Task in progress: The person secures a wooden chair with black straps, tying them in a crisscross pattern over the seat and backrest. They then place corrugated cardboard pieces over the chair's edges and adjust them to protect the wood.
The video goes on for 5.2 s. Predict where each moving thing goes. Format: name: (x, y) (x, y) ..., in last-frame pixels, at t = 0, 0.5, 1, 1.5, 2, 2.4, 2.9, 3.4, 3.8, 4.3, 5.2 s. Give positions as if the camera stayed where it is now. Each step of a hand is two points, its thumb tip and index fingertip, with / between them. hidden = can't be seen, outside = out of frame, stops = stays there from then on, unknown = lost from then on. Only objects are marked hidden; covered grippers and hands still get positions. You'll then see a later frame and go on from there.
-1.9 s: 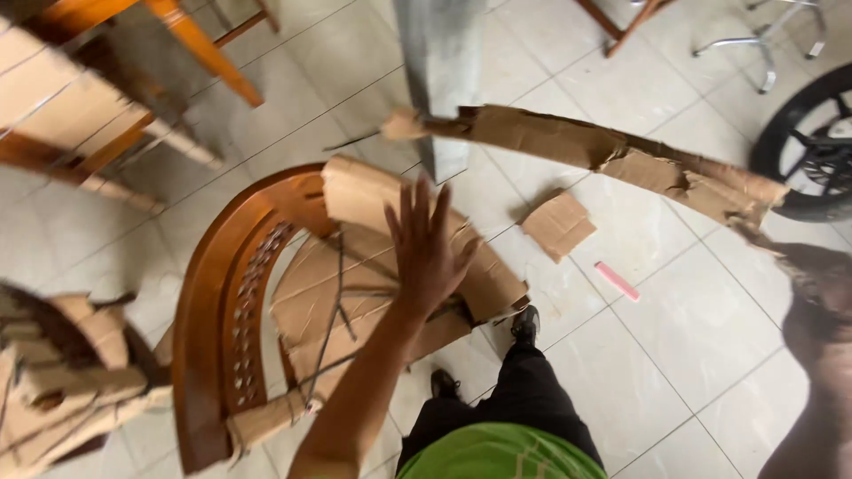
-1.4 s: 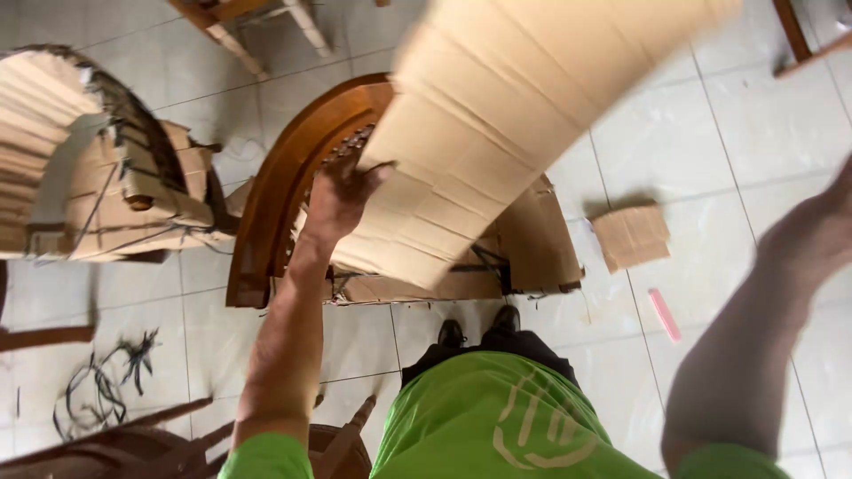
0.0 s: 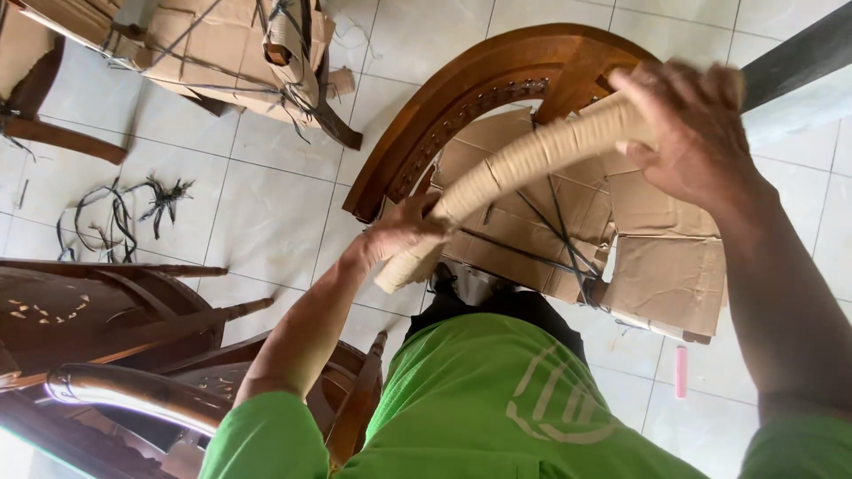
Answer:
curved cardboard piece with torn edge: (532, 157) (441, 134) (439, 156) (440, 156) (449, 139) (451, 136) (455, 131) (504, 151) (464, 92) (492, 155) (526, 135)
left hand: (449, 238)/(458, 211) (400, 162)/(380, 151) (411, 166)/(393, 145) (414, 168)/(400, 156) (411, 170)/(399, 153) (409, 169)/(397, 154) (408, 168)/(397, 157) (445, 191)/(435, 188) (454, 195)/(433, 170) (487, 213)/(495, 202) (422, 175)/(406, 145)
right hand: (639, 141)/(624, 84) (609, 219)/(634, 185) (577, 280)/(591, 259) (527, 263)/(537, 244) (531, 262)/(542, 242) (531, 262)/(541, 245) (530, 262)/(538, 246) (523, 241)/(530, 233) (539, 203)/(557, 181) (561, 200)/(561, 170) (578, 146)/(593, 118)

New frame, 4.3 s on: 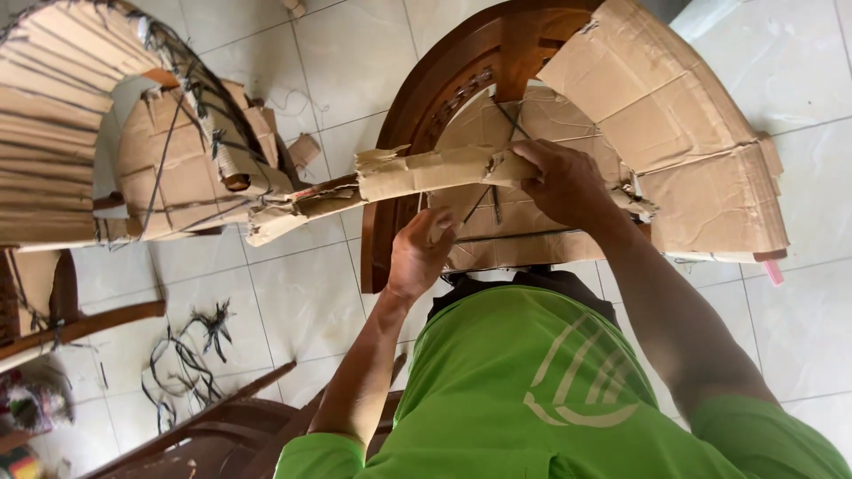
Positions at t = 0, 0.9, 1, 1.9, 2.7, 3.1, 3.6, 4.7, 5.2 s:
curved cardboard piece with torn edge: (433, 170) (456, 134) (443, 134) (417, 168) (418, 164) (414, 171) (413, 173) (425, 153) (419, 155)
left hand: (457, 228)/(458, 215) (371, 226)/(346, 200) (379, 211)/(356, 194) (383, 208)/(360, 181) (393, 208)/(366, 186) (394, 203)/(365, 181) (390, 206)/(371, 197) (384, 216)/(374, 219) (384, 214)/(371, 219)
right hand: (524, 181)/(509, 152) (504, 133)/(502, 99) (509, 154)/(512, 112) (561, 222)/(563, 192) (556, 229)/(553, 206) (551, 230)/(549, 209) (538, 238)/(534, 219) (474, 217)/(478, 220) (446, 172)/(441, 187)

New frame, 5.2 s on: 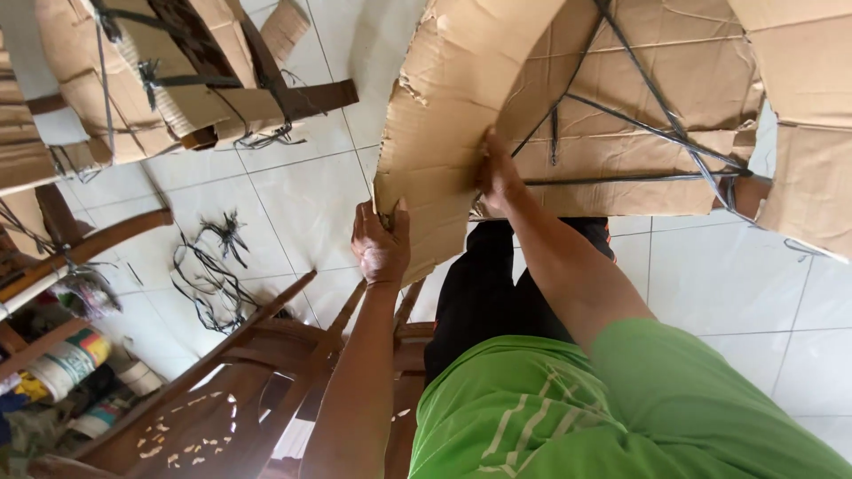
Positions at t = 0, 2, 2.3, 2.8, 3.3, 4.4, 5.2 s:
curved cardboard piece with torn edge: (453, 100) (447, 178) (479, 171) (464, 147) (459, 161) (477, 122) (459, 176)
left hand: (406, 204)/(387, 209) (432, 195)/(385, 191) (428, 186)/(380, 170) (433, 194)/(402, 175) (438, 198)/(403, 178) (441, 196)/(411, 178) (449, 191)/(396, 157)
right hand: (491, 125)/(476, 136) (625, 274)/(703, 223) (644, 307)/(663, 255) (596, 307)/(611, 261) (584, 303)/(593, 258) (578, 297)/(581, 257) (583, 306)/(584, 266)

